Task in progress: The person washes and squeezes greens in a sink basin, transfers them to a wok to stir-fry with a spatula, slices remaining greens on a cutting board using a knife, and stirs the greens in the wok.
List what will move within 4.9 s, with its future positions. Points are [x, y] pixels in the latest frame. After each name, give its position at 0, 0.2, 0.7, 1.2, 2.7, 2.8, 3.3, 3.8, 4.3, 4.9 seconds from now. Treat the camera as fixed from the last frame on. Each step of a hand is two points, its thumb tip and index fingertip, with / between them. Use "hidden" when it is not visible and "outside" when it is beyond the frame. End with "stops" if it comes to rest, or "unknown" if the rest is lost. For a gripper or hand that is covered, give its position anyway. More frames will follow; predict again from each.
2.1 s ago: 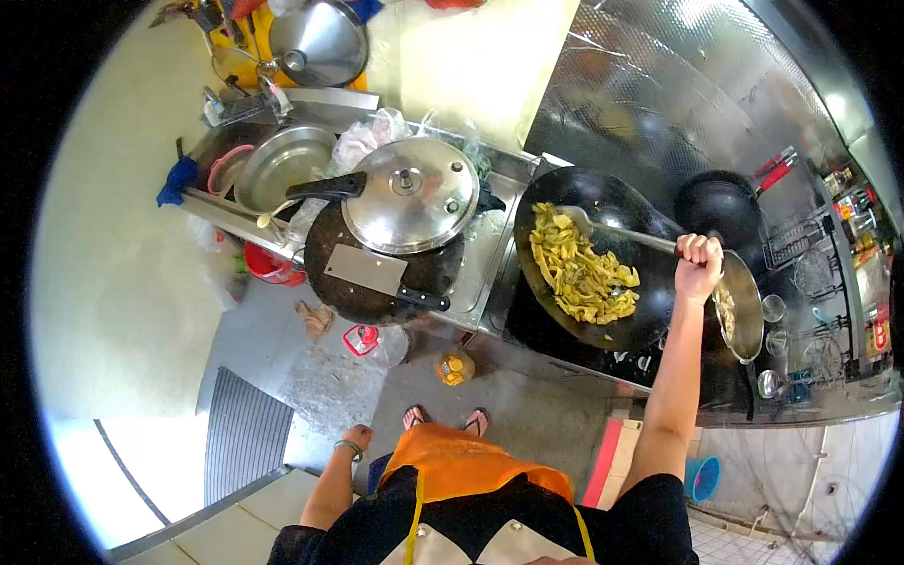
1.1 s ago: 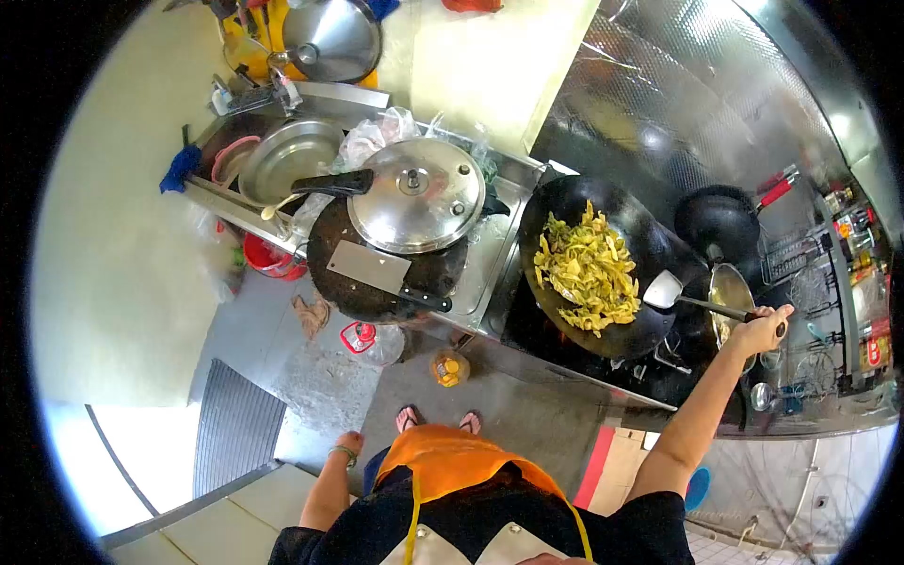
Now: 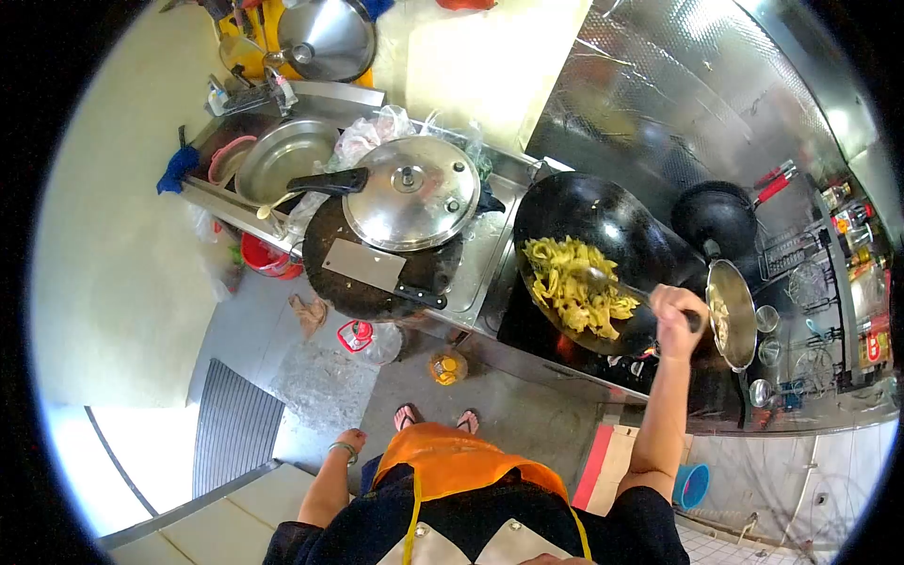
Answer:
metal spatula with dark handle: [631, 294] [634, 301] [674, 263] [632, 229] [675, 242] [665, 229] [631, 288] [681, 270] [647, 224] [626, 281]
sliced yellow-green pickled greens: [576, 285] [585, 261] [585, 261] [577, 272] [572, 268] [572, 268] [573, 282] [580, 258] [572, 266] [580, 268]
right hand: [668, 310]/[675, 318] [653, 323]/[663, 332] [753, 281]/[733, 287] [714, 233]/[707, 251] [751, 239]/[738, 253] [731, 231]/[722, 245] [682, 297]/[683, 308] [763, 287]/[742, 288] [719, 227]/[712, 245] [646, 289]/[653, 298]

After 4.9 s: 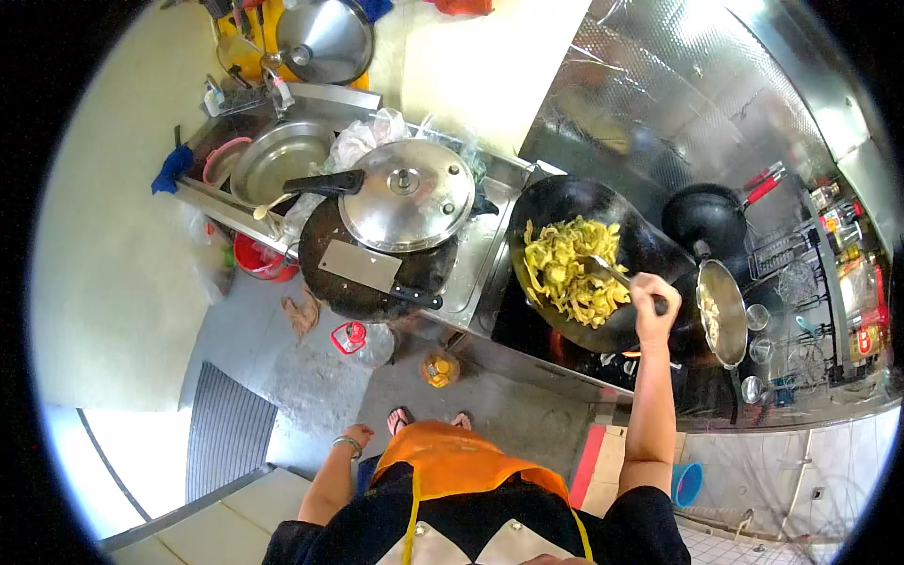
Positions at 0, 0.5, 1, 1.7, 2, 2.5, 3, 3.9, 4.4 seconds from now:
metal spatula with dark handle: [620, 278] [656, 263] [624, 229] [661, 287] [674, 280] [637, 229] [621, 285] [603, 324] [610, 361]
left hand: [367, 433]/[369, 432] [360, 450]/[356, 451] [366, 444]/[367, 443] [367, 430]/[368, 430] [361, 447]/[362, 447] [364, 432]/[366, 431] [364, 436]/[366, 436] [368, 428]/[371, 428] [364, 432]/[364, 433]
right hand: [639, 286]/[646, 295] [737, 262]/[719, 273] [701, 221]/[698, 241] [735, 285]/[725, 298] [752, 276]/[733, 286] [701, 225]/[692, 243] [654, 308]/[654, 317] [580, 376]/[597, 380] [584, 414]/[605, 421]

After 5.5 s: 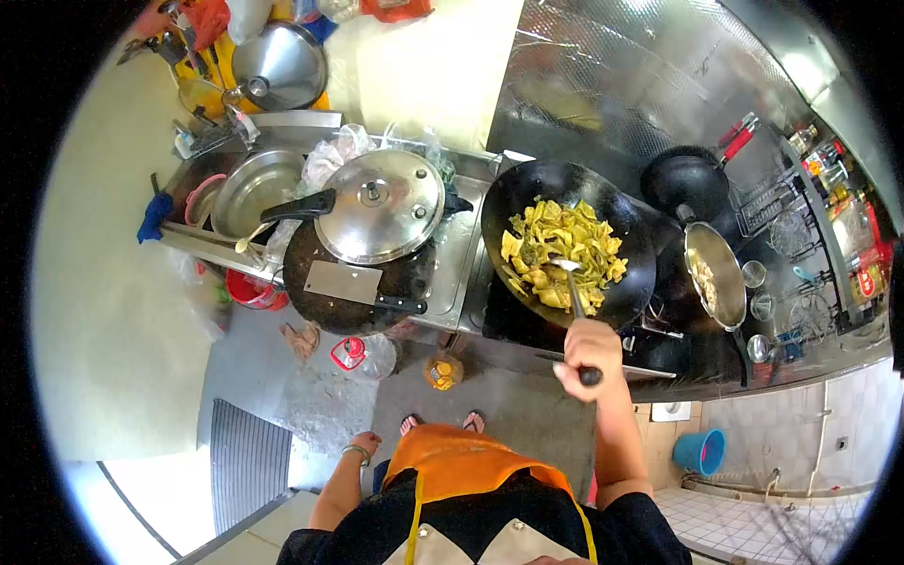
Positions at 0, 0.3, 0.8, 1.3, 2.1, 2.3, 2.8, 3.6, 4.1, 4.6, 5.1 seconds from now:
metal spatula with dark handle: [576, 308] [654, 276] [647, 225] [618, 220] [654, 268] [647, 296] [612, 230] [585, 224] [601, 263] [620, 225] [590, 201]
sliced yellow-green pickled greens: [564, 253] [557, 254] [547, 256] [544, 265] [547, 246] [548, 243] [537, 233] [520, 251] [539, 236] [541, 233] [532, 245]
left hand: [376, 440]/[380, 440] [383, 440]/[384, 439] [373, 451]/[373, 452] [375, 459]/[373, 458] [379, 442]/[380, 443] [382, 444]/[382, 445] [380, 451]/[379, 452] [371, 460]/[371, 462] [379, 447]/[382, 447] [374, 459]/[374, 462] [375, 457]/[376, 457]
right hand: [558, 365]/[581, 369] [722, 271]/[708, 288] [733, 196]/[713, 213] [707, 189]/[706, 209] [758, 219]/[742, 242] [728, 260]/[718, 280] [674, 208]/[670, 230] [689, 220]/[685, 236] [661, 255]/[661, 268] [710, 212]/[687, 224] [678, 190]/[666, 209]

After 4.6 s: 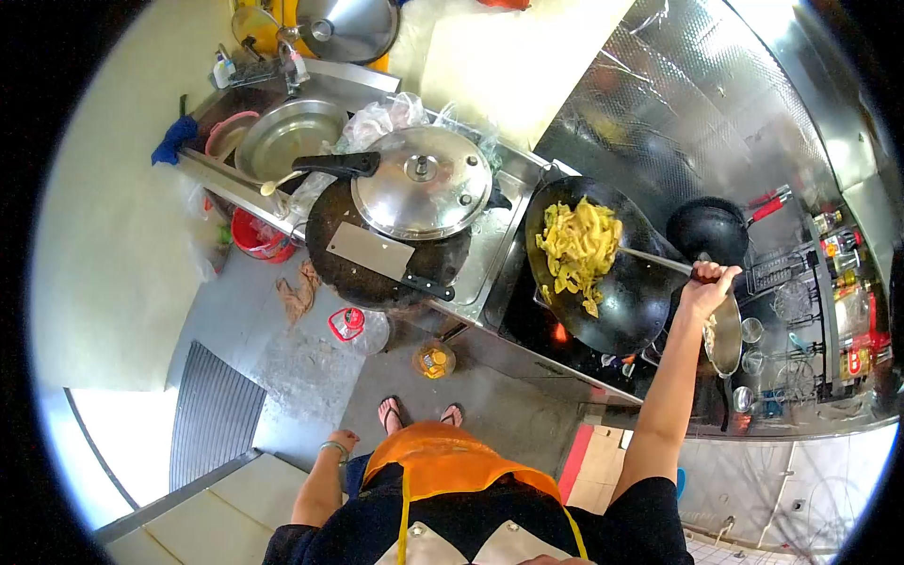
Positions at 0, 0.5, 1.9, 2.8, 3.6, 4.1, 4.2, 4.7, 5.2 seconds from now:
metal spatula with dark handle: [660, 261] [637, 232] [682, 265] [615, 296] [672, 256] [639, 238] [642, 264] [614, 308] [678, 274]
sliced yellow-green pickled greens: [578, 249] [566, 257] [571, 260] [589, 256] [575, 257] [571, 264] [573, 274] [589, 261] [587, 262]
left hand: [357, 438]/[355, 440] [359, 436]/[359, 435] [360, 424]/[362, 424] [371, 420]/[373, 420] [357, 428]/[357, 426] [356, 440]/[354, 440] [354, 435]/[350, 433] [367, 420]/[369, 419] [357, 429]/[358, 431]
right hand: [741, 270]/[719, 276] [718, 243]/[704, 258] [743, 255]/[734, 272] [615, 331]/[632, 339] [749, 258]/[740, 277] [713, 246]/[711, 259] [729, 274]/[725, 287] [606, 354]/[627, 357] [737, 283]/[727, 293]

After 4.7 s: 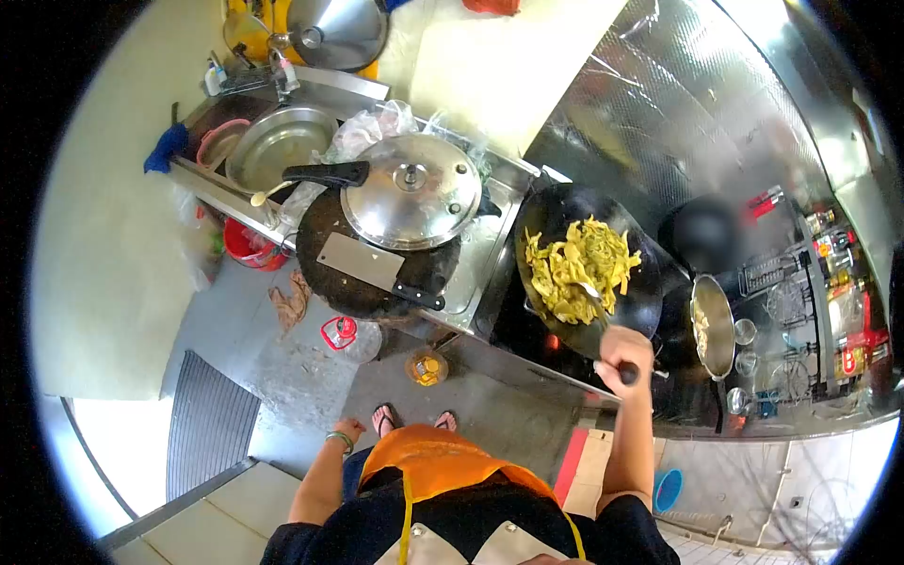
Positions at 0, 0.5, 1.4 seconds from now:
metal spatula with dark handle: [603, 318] [669, 279] [618, 320]
sliced yellow-green pickled greens: [579, 268] [577, 268] [568, 287]
right hand: [596, 363]/[617, 366] [729, 287]/[719, 297] [656, 374]/[667, 372]

